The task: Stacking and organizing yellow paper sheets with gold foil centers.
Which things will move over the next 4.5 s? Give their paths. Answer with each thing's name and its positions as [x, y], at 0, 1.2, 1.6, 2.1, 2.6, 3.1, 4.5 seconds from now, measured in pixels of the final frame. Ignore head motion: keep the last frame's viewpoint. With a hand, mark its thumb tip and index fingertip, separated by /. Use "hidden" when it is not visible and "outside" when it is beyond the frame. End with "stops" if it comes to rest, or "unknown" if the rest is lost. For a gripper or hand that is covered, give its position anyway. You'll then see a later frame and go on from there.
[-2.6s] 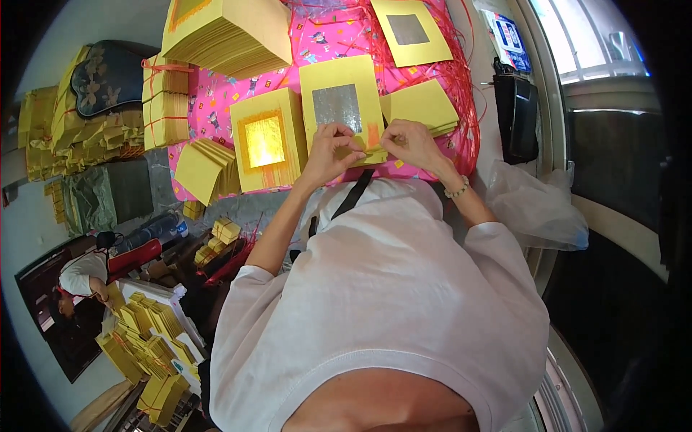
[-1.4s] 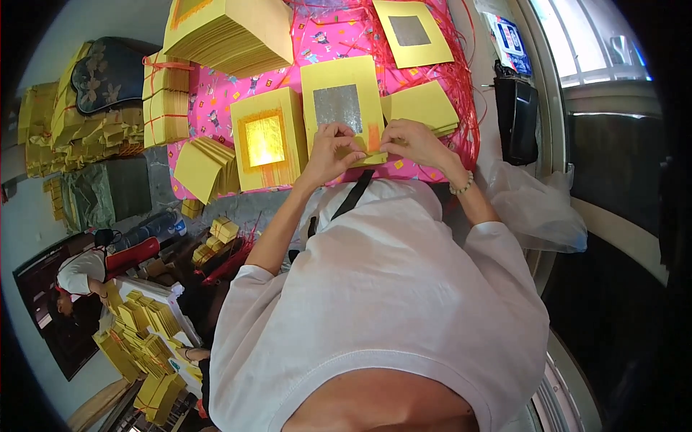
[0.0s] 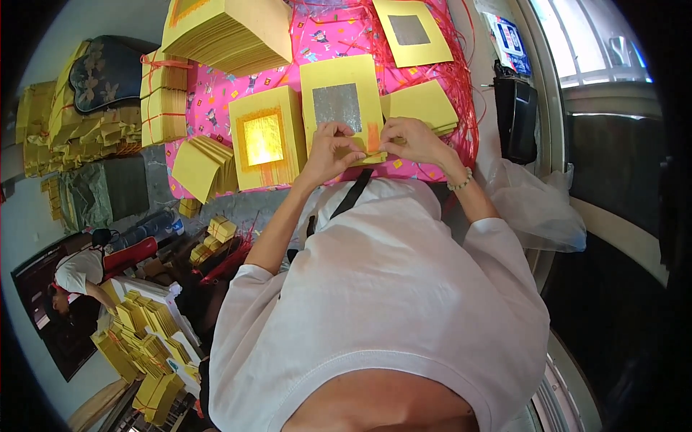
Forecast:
yellow paper sheets with silver foil: hidden [341, 102] [343, 104] [355, 115] [365, 105] [371, 109] [371, 105]

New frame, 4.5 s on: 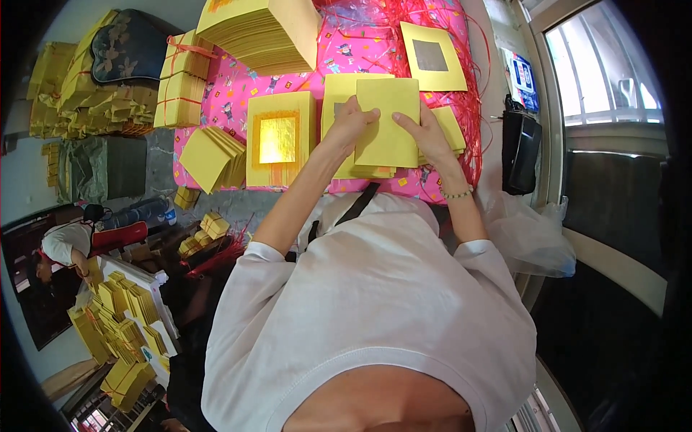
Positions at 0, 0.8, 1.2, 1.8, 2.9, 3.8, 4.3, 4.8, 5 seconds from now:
yellow paper sheets with silver foil: [387, 122] [390, 129] [381, 136] [380, 138] [408, 156] [431, 133] [427, 139] [434, 131] [434, 131]
left hand: [380, 110]/[378, 99] [377, 117]/[374, 100] [369, 118]/[367, 99] [369, 127]/[367, 101] [404, 138]/[403, 118] [431, 119]/[432, 108] [426, 127]/[424, 113] [405, 137]/[412, 120] [375, 162]/[379, 140]
right hand: [396, 112]/[395, 96] [411, 108]/[403, 101] [410, 107]/[404, 108] [396, 149]/[390, 146] [429, 164]/[424, 156] [425, 147]/[417, 155] [417, 156]/[431, 156] [427, 152]/[450, 142] [408, 162]/[419, 145]

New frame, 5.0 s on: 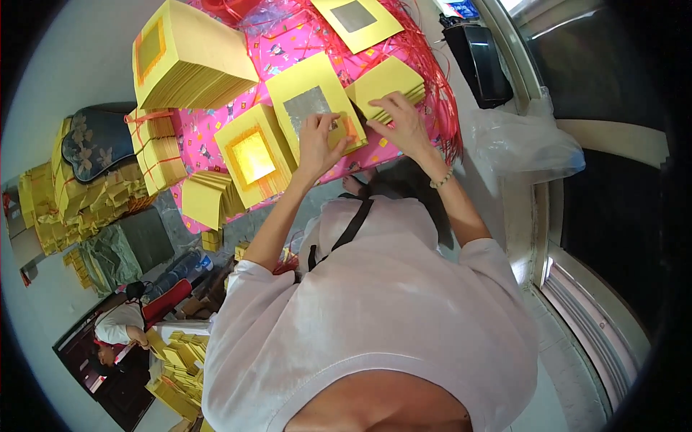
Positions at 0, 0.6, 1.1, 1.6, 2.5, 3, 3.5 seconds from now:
left hand: [346, 137]/[339, 116] [347, 145]/[341, 129] [332, 132]/[328, 128] [321, 131]/[317, 124] [333, 140]/[328, 130] [336, 145]/[331, 133] [338, 146]/[326, 129]
right hand: [375, 123]/[376, 103] [369, 135]/[360, 124] [367, 125]/[364, 114] [375, 134]/[361, 123] [338, 120]/[337, 116] [341, 124]/[340, 121] [345, 122]/[343, 116]

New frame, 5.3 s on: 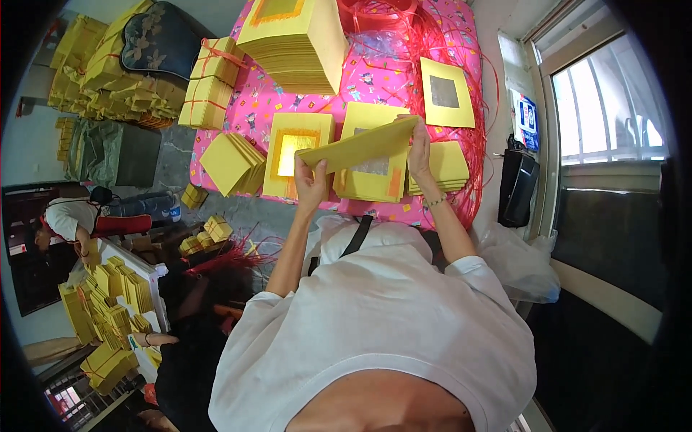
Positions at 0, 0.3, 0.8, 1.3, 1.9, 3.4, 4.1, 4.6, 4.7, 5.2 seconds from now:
yellow paper sheets with silver foil: [359, 146] [364, 160] [383, 171] [381, 153] [386, 153] [385, 154] [387, 157] [379, 176] stops
left hand: [324, 161]/[317, 151] [338, 154]/[331, 133] [374, 159]/[371, 138] [373, 137]/[368, 126] [375, 143]/[377, 130] [369, 148]/[370, 134] [379, 143]/[382, 135] [369, 162]/[371, 147] stops
right hand: [420, 123]/[401, 120] [412, 120]/[398, 118] [401, 137]/[382, 138] [391, 139]/[386, 134] [395, 145]/[394, 129] [391, 157]/[392, 144] [397, 150]/[395, 139] [410, 145]/[401, 149] [410, 148]/[402, 153] [394, 182]/[388, 184]

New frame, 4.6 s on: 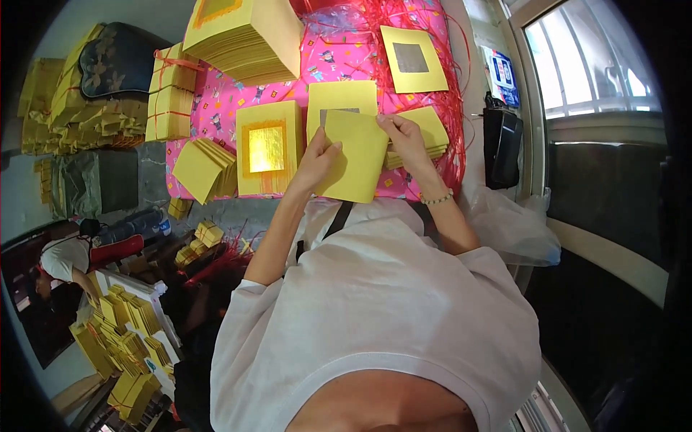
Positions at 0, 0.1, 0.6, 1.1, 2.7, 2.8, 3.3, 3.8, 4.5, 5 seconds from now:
yellow paper sheets with silver foil: [353, 156] [352, 157] [352, 156] [359, 145] [400, 141] [405, 144] hidden hidden hidden hidden
stack of folded yellow papers: [426, 134] [426, 134] [426, 134] [426, 134] [409, 143] [414, 145] [437, 125] [374, 112] [356, 133] [358, 131]
left hand: [339, 142]/[339, 126] [339, 143]/[340, 127] [343, 144]/[342, 126] [349, 132]/[348, 116] [397, 124]/[396, 117] [401, 125]/[396, 122] [410, 110]/[416, 100] [344, 139]/[349, 105] [345, 153]/[331, 108] [347, 152]/[335, 108]
right hand: [379, 118]/[371, 123] [381, 121]/[373, 128] [369, 159]/[363, 162] [375, 169]/[370, 170] [395, 156]/[398, 152] [397, 155]/[401, 152] [412, 148]/[441, 143] [375, 164]/[401, 128] [375, 177]/[396, 140] [379, 171]/[384, 155]

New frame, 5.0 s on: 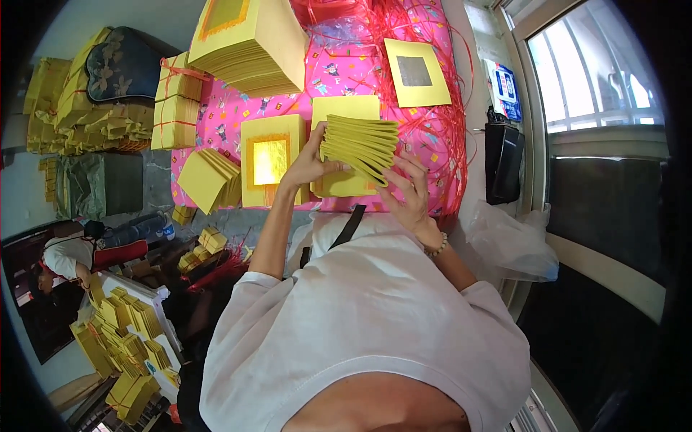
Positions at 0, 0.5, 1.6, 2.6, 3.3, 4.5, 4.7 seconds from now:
stack of folded yellow papers: [360, 148] [359, 148] [292, 157] [268, 161] [258, 165] stops
yellow paper sheets with silver foil: [337, 184] [337, 184] [337, 184] [337, 184] [337, 184] [339, 141] [339, 126]
left hand: [349, 168]/[339, 123] [349, 169]/[338, 123] [279, 155]/[273, 135] [251, 158]/[250, 152] [263, 159]/[245, 143] [342, 179]/[349, 167] [326, 165]/[334, 149]
right hand: [381, 187]/[385, 172] [379, 187]/[384, 172] [348, 172]/[346, 129] [381, 188]/[372, 179] [375, 188]/[376, 182] [370, 171]/[370, 163] [392, 130]/[390, 112]

